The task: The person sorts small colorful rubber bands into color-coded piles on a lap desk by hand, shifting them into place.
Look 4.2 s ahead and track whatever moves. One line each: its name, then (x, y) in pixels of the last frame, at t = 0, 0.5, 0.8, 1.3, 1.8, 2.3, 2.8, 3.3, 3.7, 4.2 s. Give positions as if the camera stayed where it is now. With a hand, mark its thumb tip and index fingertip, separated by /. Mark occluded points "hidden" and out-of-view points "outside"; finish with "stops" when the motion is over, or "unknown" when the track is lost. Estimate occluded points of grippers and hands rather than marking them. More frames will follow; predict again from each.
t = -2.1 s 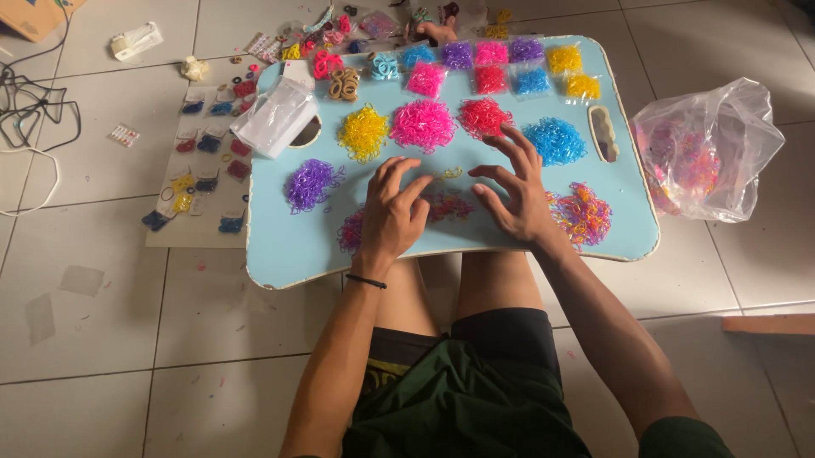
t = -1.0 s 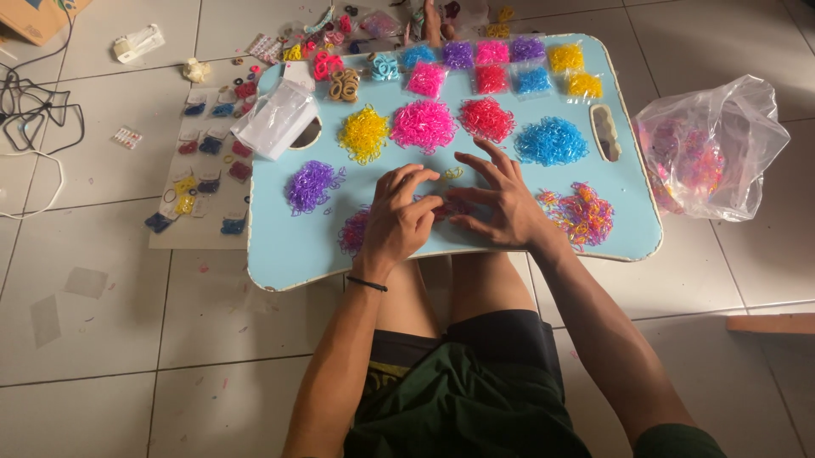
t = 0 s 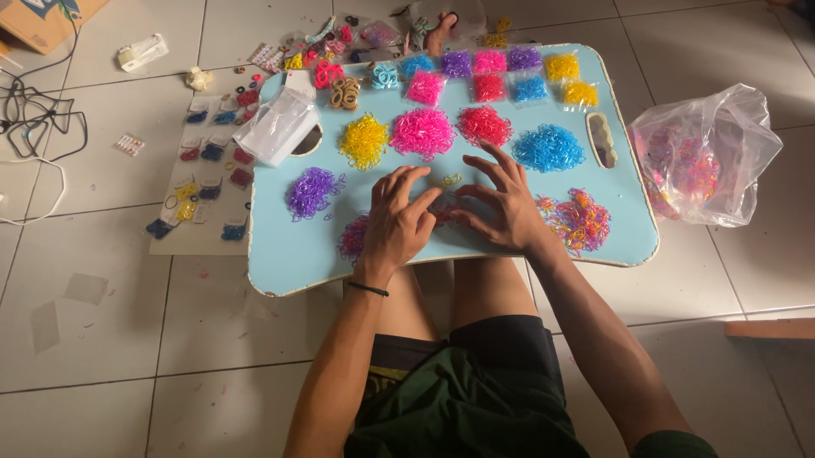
left hand: (423, 209)/(438, 192) (421, 208)/(435, 179) (437, 219)/(448, 208) (427, 211)/(439, 199) (428, 212)/(440, 199) (422, 209)/(433, 199) (421, 207)/(436, 206) (421, 208)/(438, 209) (412, 206)/(428, 213) (411, 202)/(426, 205)
right hand: (451, 214)/(456, 195) (452, 208)/(460, 194) (484, 181)/(476, 185) (461, 207)/(452, 198) (463, 204)/(458, 201) (453, 210)/(449, 189) (463, 216)/(449, 212) (467, 211)/(458, 208) (461, 217)/(451, 209) (457, 216)/(451, 207)

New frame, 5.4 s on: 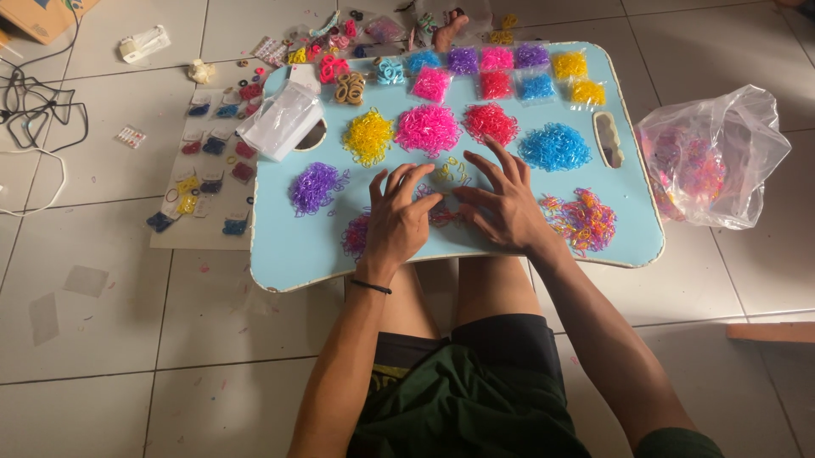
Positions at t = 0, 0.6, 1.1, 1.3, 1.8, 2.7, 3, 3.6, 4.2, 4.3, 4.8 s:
small bunch of mixed-color rubber bands: (446, 215) (447, 216) (455, 214) (457, 213) (463, 214) (461, 214) (461, 214) (461, 214) (454, 216) stops
left hand: (421, 203)/(437, 200) (417, 204)/(431, 195) (417, 204)/(436, 193) (427, 211)/(449, 197) (437, 219)/(459, 198) (431, 214)/(441, 205) (435, 217)/(450, 203) (431, 214)/(449, 200) (428, 209)/(441, 207) stops
right hand: (461, 208)/(455, 194) (462, 206)/(452, 185) (491, 189)/(475, 187) (491, 194)/(474, 194) (481, 200)/(473, 201) (459, 176)/(459, 173) (484, 184)/(479, 181) (487, 218)/(471, 207) (467, 222)/(452, 208) stops

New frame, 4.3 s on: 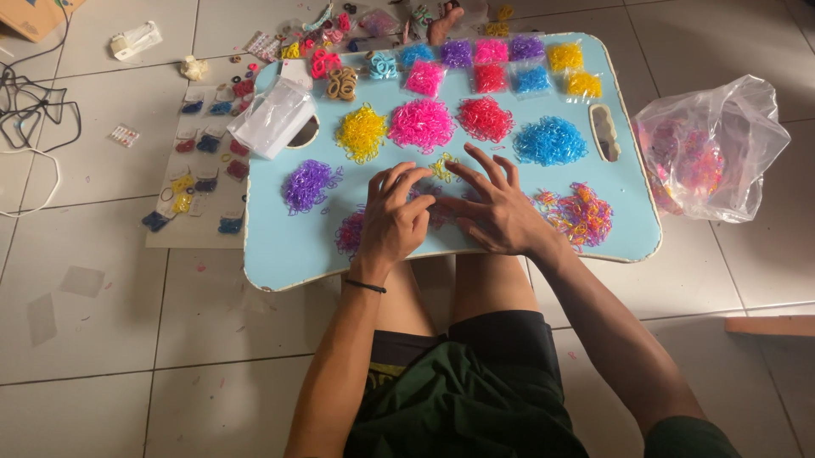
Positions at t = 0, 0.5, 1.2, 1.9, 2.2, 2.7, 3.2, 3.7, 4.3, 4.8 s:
left hand: (419, 204)/(432, 203) (416, 203)/(429, 201) (420, 206)/(436, 203) (421, 209)/(440, 198) (421, 211)/(438, 205) (419, 214)/(440, 199) (421, 216)/(444, 197) (420, 217)/(446, 198) (426, 225)/(458, 203) (428, 222)/(457, 197)
right hand: (460, 218)/(442, 209) (458, 219)/(441, 208) (462, 210)/(445, 195) (460, 219)/(451, 207) (458, 219)/(449, 208) (461, 215)/(458, 205) (460, 216)/(445, 197) (464, 220)/(447, 201) (464, 207)/(463, 197) (466, 203)/(459, 191)

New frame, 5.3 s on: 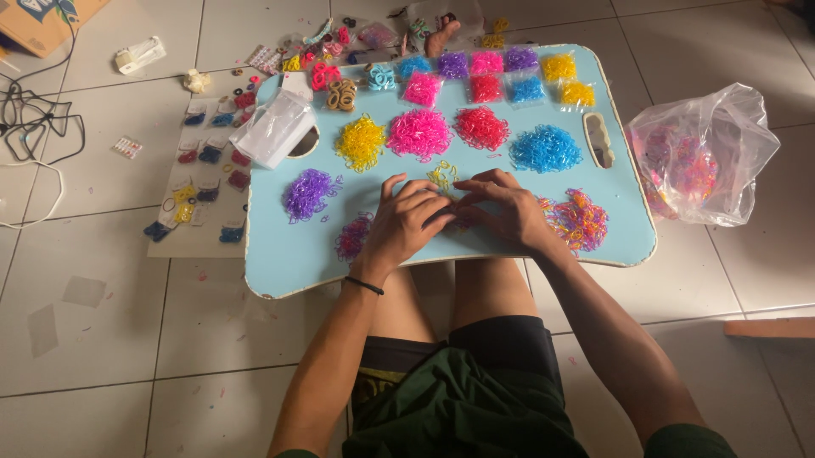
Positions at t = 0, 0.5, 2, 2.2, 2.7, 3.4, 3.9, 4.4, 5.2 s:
small bunch of mixed-color rubber bands: (458, 219) (450, 223) (452, 221) (455, 221) (464, 220) (467, 220) (467, 220) (467, 220) (442, 220)
left hand: (450, 213)/(451, 202) (442, 179)/(439, 179) (402, 221)/(424, 208) (421, 223)/(443, 210) (440, 227)/(456, 219) (455, 206)/(454, 201) (426, 180)/(434, 169) (419, 215)/(430, 207) (410, 224)/(426, 212)
right hand: (463, 212)/(458, 188) (465, 212)/(465, 202) (484, 205)/(471, 197) (478, 213)/(461, 199) (486, 207)/(465, 190) (494, 198)/(478, 187) (495, 200)/(479, 187) (491, 200)/(476, 189) (445, 253)/(434, 222)

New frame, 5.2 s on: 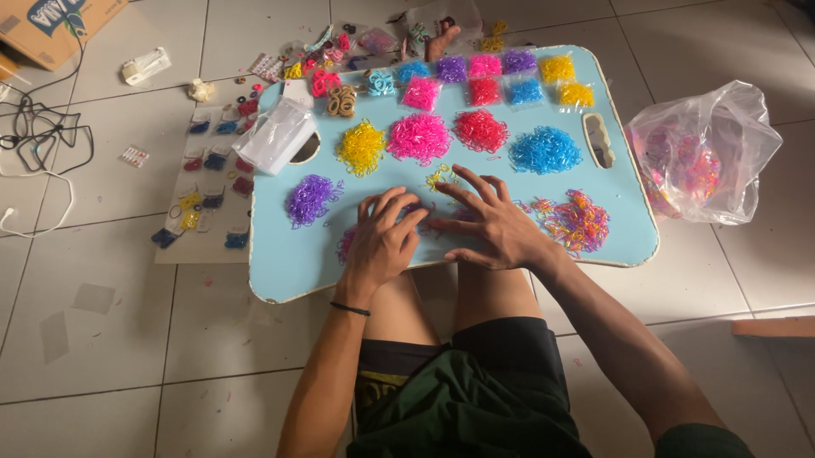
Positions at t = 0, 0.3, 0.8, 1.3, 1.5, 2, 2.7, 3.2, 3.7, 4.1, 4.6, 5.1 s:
small bunch of mixed-color rubber bands: (439, 223) (436, 226) (426, 225) (423, 221) (425, 221) (424, 220) (422, 220) (415, 221) (426, 225) stops
left hand: (410, 227)/(425, 215) (418, 228)/(423, 217) (419, 231)/(412, 227) (419, 222)/(413, 220) (420, 224)/(415, 220) (412, 222)/(415, 219) (429, 235)/(415, 231) (422, 224)/(414, 222) (423, 232)/(425, 229) (412, 235)/(423, 231) (414, 239)/(424, 232) (417, 249)/(424, 246)
right hand: (444, 256)/(432, 225) (447, 241)/(444, 217) (441, 228)/(438, 215) (433, 221)/(431, 215) (436, 215)/(434, 212) (440, 219)/(436, 217) (442, 225)/(441, 220) (425, 227)/(424, 221) (449, 197)/(450, 194) (451, 213)/(451, 209) (447, 216)/(447, 214) (440, 233)/(440, 231)

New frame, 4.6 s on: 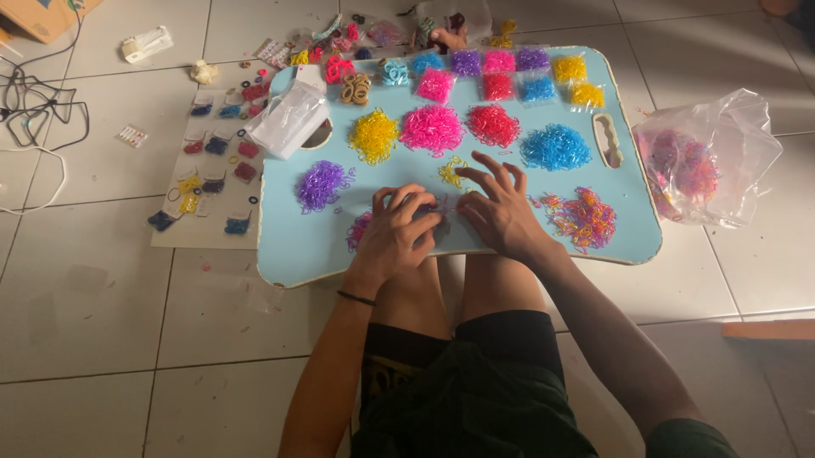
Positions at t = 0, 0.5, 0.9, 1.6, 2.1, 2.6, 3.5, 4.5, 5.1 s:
small bunch of mixed-color rubber bands: (444, 211) (445, 213) (445, 210) (444, 210) (442, 209) (453, 209) (459, 211) (462, 210) (479, 215)
left hand: (427, 229)/(438, 222) (430, 238)/(437, 235) (431, 236)/(438, 231) (438, 221)/(435, 218) (436, 223)/(434, 216) (436, 221)/(427, 223) (448, 230)/(457, 212) (448, 232)/(455, 214) (463, 230)/(465, 222)
right hand: (461, 207)/(461, 204) (453, 223)/(453, 222) (458, 216)/(457, 212) (448, 218)/(452, 214) (442, 218)/(447, 214) (473, 177)/(475, 176) (479, 216)/(474, 209) stops

